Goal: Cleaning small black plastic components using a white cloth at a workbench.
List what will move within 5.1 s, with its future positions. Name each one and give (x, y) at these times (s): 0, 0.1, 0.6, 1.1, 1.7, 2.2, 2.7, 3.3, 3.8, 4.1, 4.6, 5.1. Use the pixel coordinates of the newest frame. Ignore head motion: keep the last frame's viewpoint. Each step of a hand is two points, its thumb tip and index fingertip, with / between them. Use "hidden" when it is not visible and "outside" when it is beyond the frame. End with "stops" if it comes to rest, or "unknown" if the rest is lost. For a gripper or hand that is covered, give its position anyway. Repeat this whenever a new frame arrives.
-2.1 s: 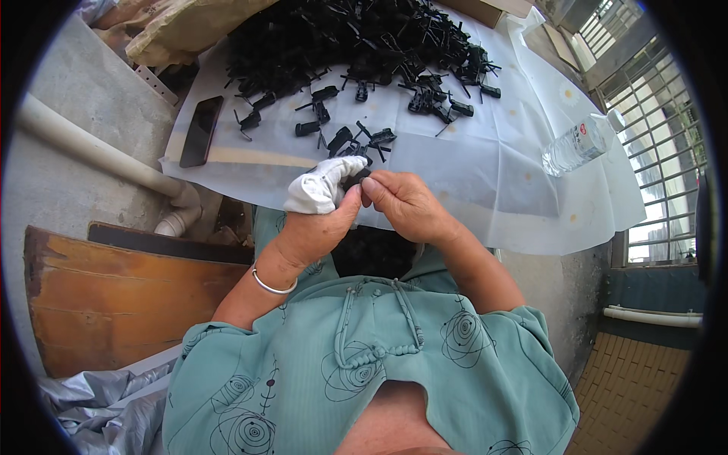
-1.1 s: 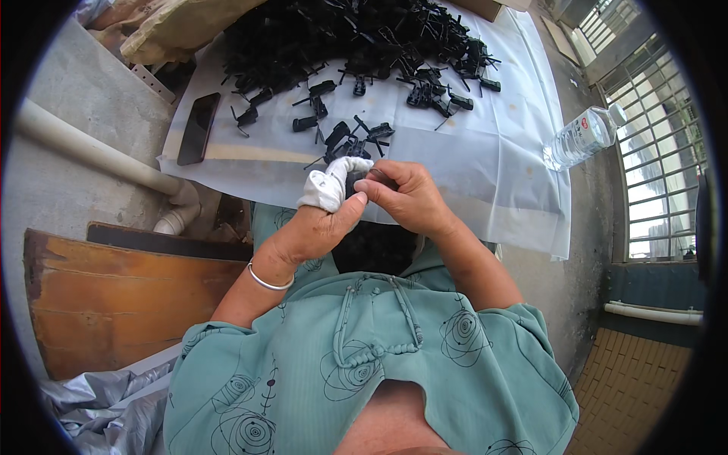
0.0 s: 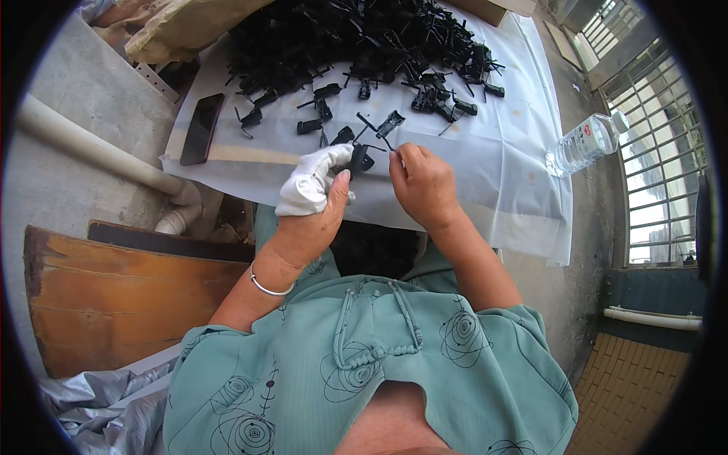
small metal trimming blade: (389, 147) (368, 174) hidden hidden (376, 180) (392, 157) (405, 139) (398, 162) hidden hidden hidden (379, 187)
black plastic part with thin prongs: (389, 124) (356, 142) (362, 173) (355, 177) (354, 183) (350, 187) hidden hidden hidden hidden hidden hidden
black plastic part with thin prongs: (341, 136) (341, 136) (341, 136) (341, 136) (341, 136) (341, 136) (341, 136) (369, 197) (362, 176) (357, 178) (350, 187) (343, 181)
black plastic part with thin prongs: hidden hidden hidden hidden hidden (354, 153) (376, 139) (355, 138) stops
left hand: (351, 177)/(350, 156) (349, 167)/(340, 144) (357, 185)/(364, 162) (358, 187)/(356, 164) (355, 194)/(364, 173) (354, 201)/(358, 180) (343, 192)/(345, 176) (361, 200)/(351, 194) (354, 179)/(357, 170) (356, 192)/(353, 171) (352, 195)/(352, 175) (346, 185)/(351, 165)
right hand: (392, 157)/(402, 159) (376, 182)/(386, 183) (365, 174)/(374, 187) (359, 176)/(358, 194) (362, 194)/(368, 190) (357, 188)/(362, 203) (395, 142)/(403, 145) (382, 186)/(386, 197) (347, 207)/(354, 197) (369, 179)/(379, 187) (354, 183)/(357, 201) (370, 192)/(373, 185)

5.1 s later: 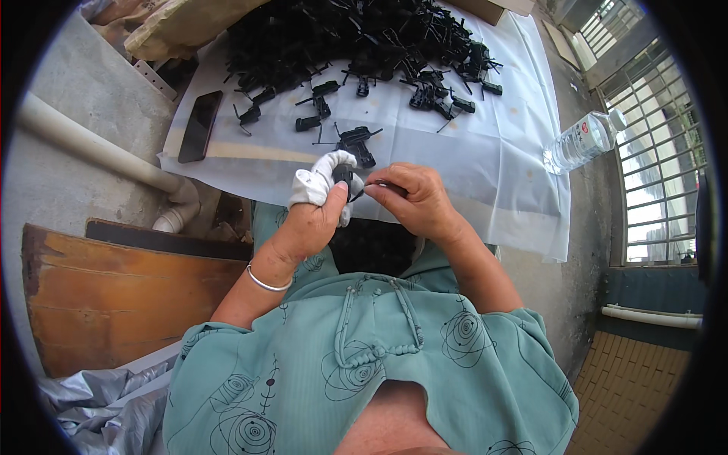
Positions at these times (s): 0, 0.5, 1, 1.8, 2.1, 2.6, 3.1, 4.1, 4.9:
small metal trimming blade: (380, 184) hidden hidden (356, 145) (367, 169) hidden hidden hidden hidden
black plastic part with thin prongs: (344, 177) (346, 195) (343, 193) hidden hidden hidden hidden hidden hidden
black plastic part with thin prongs: (355, 134) (355, 134) (355, 134) (354, 111) (352, 160) (351, 167) (345, 171) (345, 180) hidden
left hand: (347, 182)/(352, 161) (348, 205)/(353, 185) (344, 204)/(350, 182) (332, 147)/(323, 122) (349, 168)/(350, 151) (350, 181)/(351, 156) (349, 178)/(345, 154) (347, 191)/(351, 169) (346, 190)/(347, 170)
right hand: (371, 189)/(374, 182) (353, 200)/(360, 211) (346, 195)/(350, 212) (362, 150)/(368, 151) (354, 175)/(366, 172) (358, 172)/(366, 184) (355, 170)/(356, 187) (351, 184)/(357, 196) (362, 167)/(379, 156)

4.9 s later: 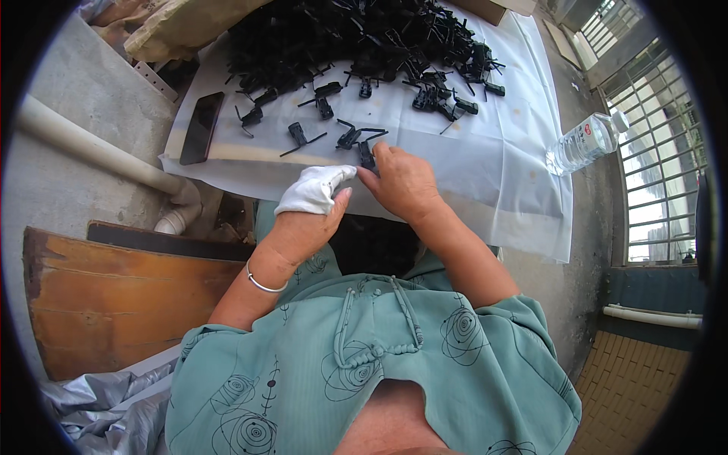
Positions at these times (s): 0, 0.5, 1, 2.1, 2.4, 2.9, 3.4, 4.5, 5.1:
small metal trimming blade: hidden hidden (382, 166) (376, 181) (375, 176) (358, 175) hidden hidden (370, 180)
black plastic part with thin prongs: (366, 156) (390, 194) (369, 164) (334, 167) (351, 182) (341, 193) hidden hidden hidden
black plastic part with thin prongs: (347, 138) (347, 138) (347, 138) (347, 138) (347, 138) (347, 138) (355, 172) (350, 178) (329, 166)
left hand: (348, 193)/(349, 172) (367, 198)/(376, 180) (365, 183)/(366, 163) (344, 172)/(346, 155) (352, 196)/(364, 178) (351, 198)/(351, 168) (328, 170)/(331, 147) (353, 193)/(351, 171) (343, 173)/(341, 152)
right hand: (364, 169)/(381, 158) (379, 200)/(388, 203) (365, 173)/(379, 173) (368, 191)/(371, 185) (360, 186)/(366, 191) (356, 180)/(367, 189) (368, 176)/(377, 158) (364, 178)/(368, 193) (362, 183)/(363, 187)

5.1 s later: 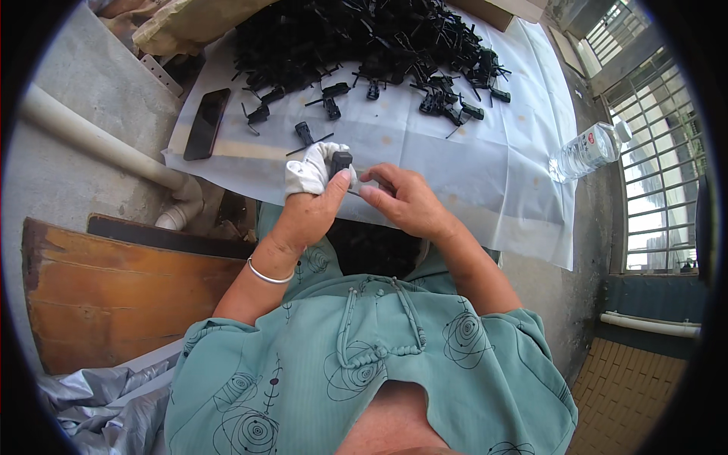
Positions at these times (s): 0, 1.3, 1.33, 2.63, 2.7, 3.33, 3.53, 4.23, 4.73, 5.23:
small metal trimming blade: (375, 181) hidden hidden hidden hidden hidden hidden (387, 175) (398, 172) (408, 170)
black plastic part with thin prongs: (304, 134) (304, 134) (304, 134) (387, 158) (393, 157) (384, 170) (378, 168) (368, 172) (374, 184) hidden
black plastic part with thin prongs: (332, 108) (332, 108) (332, 108) (332, 108) (332, 108) (332, 108) (332, 108) (332, 108) (332, 108) (351, 147)
black plastic part with thin prongs: (336, 90) (336, 90) (336, 90) (336, 90) (336, 90) (336, 90) (336, 90) (336, 90) (336, 90) (356, 121)
left hand: (349, 173)/(348, 152) (317, 191)/(323, 180) (313, 189)/(321, 182) (388, 162)/(380, 139) (390, 166)/(384, 145) (383, 178)/(387, 153) (379, 181)/(378, 156) (369, 180)/(380, 161) (367, 181)/(373, 164) (350, 122)/(351, 113)
right hand: (368, 184)/(369, 188) (334, 153)/(340, 148) (330, 144)/(333, 135) (377, 204)/(378, 190) (383, 189)/(390, 177) (386, 167)/(385, 185) (381, 169)/(378, 185) (382, 178)/(385, 186) (386, 197)/(392, 213) (398, 173)/(405, 178)

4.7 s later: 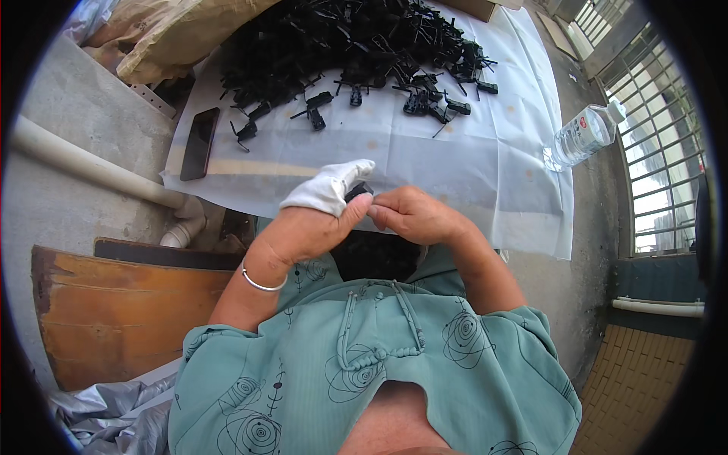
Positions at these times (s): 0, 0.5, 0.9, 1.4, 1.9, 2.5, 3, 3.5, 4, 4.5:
small metal trimming blade: (384, 177) (395, 174) (380, 160) (411, 150) (396, 159) (374, 171) (370, 171) (365, 170) (381, 172) (381, 173)
black plastic part with thin prongs: (315, 118) (339, 155) (362, 159) (377, 156) (360, 173) (364, 167) (358, 174) (353, 171) (361, 183) (352, 180)
black plastic part with thin prongs: (320, 100) (342, 129) (359, 129) (351, 138) stops
left hand: (352, 190)/(358, 172) (335, 131)/(336, 121) (351, 139)/(349, 127) (346, 148)/(350, 123) (346, 164)/(359, 162) (365, 181)/(365, 161) (361, 182)/(362, 162) (362, 179)/(353, 156) (362, 185)/(376, 167) (349, 184)/(363, 157)
right hand: (373, 203)/(382, 218) (385, 178)/(393, 182) (367, 172)/(375, 157) (402, 156)/(407, 147) (382, 178)/(375, 156) (378, 171)/(384, 181) (365, 171)/(368, 184) (369, 169)/(368, 183) (360, 177)/(363, 172) (364, 182)/(369, 184)

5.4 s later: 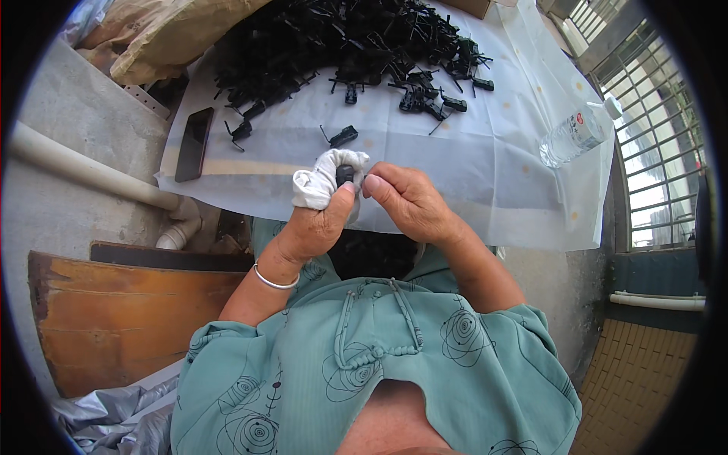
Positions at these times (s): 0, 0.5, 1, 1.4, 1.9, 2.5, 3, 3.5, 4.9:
small metal trimming blade: (365, 176) (351, 172) (339, 168) (362, 163) (355, 171) (373, 173) (367, 166) hidden (402, 151)
black plastic part with thin prongs: (345, 176) (340, 192) hidden hidden hidden hidden hidden hidden hidden
black plastic part with thin prongs: (344, 136) (344, 136) (325, 145) (349, 171) (343, 166) (332, 160) (339, 174) (340, 180) hidden
left hand: (350, 188)/(358, 163) (343, 203)/(347, 183) (327, 152)/(324, 132) (348, 170)/(358, 158) (346, 179)/(347, 160) (343, 168)/(337, 152) (345, 187)/(357, 168) (344, 188)/(347, 170) (383, 170)/(385, 151)
right hand: (365, 181)/(369, 192) (344, 195)/(346, 208) (346, 177)/(352, 170) (349, 171)/(358, 166) (358, 170)/(365, 180) (362, 175)/(366, 180) (355, 173)/(361, 176) (344, 183)/(349, 194) (384, 149)/(390, 160)

